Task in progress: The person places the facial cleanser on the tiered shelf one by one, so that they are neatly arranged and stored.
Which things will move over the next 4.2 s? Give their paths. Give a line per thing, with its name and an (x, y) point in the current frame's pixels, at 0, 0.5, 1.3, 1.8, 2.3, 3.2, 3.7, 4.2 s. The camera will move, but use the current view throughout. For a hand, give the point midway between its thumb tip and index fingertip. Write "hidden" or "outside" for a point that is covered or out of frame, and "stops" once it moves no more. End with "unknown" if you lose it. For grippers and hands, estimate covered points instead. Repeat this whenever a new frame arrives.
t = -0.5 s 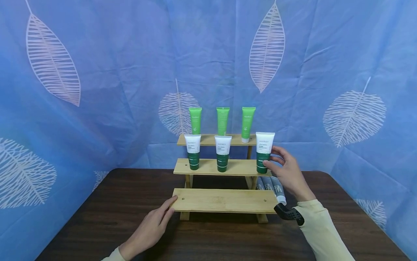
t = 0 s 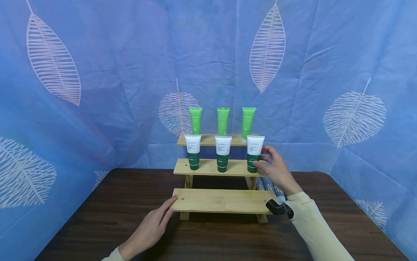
gray cleanser tube with white cap: (279, 193) (279, 193) (279, 193) (279, 193) (279, 193) (279, 190) (293, 171) (285, 150)
right hand: (261, 154) (259, 154) (280, 160) (297, 172) (292, 184) (285, 190) (300, 172) (292, 155)

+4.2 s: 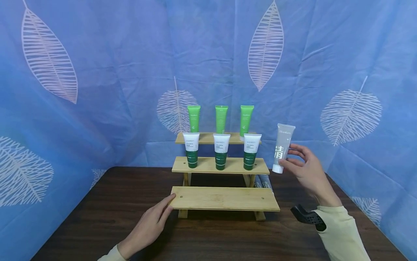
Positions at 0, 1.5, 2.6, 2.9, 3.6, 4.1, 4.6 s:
gray cleanser tube with white cap: (282, 148) (192, 178) stops
right hand: (289, 152) (198, 180) (200, 178) (222, 163) (286, 153) (285, 178) (277, 184)

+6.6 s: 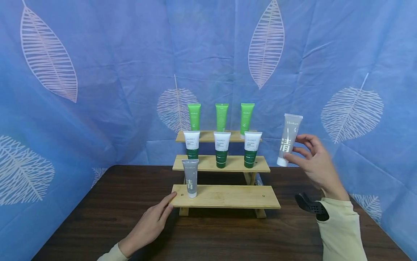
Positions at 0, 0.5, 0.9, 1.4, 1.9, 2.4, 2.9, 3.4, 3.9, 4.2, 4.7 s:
gray cleanser tube with white cap: (288, 140) (249, 155) (228, 170) (223, 178) stops
gray cleanser tube with white cap: (259, 180) (259, 180) (259, 180) (259, 180) (259, 180) (259, 180) (259, 180) (259, 180) (276, 170) (282, 157) (281, 147)
right hand: (294, 147) (253, 158) (233, 172) (227, 180) (229, 177) (278, 161) (271, 183) (268, 182) (282, 167) (290, 156) (286, 149)

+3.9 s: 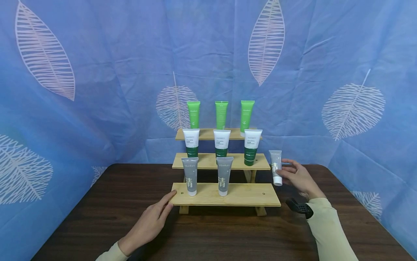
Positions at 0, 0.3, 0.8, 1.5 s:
gray cleanser tube with white cap: (276, 167) (283, 155) (282, 144) (261, 171)
right hand: (283, 165) (290, 153) (286, 146) (265, 172)

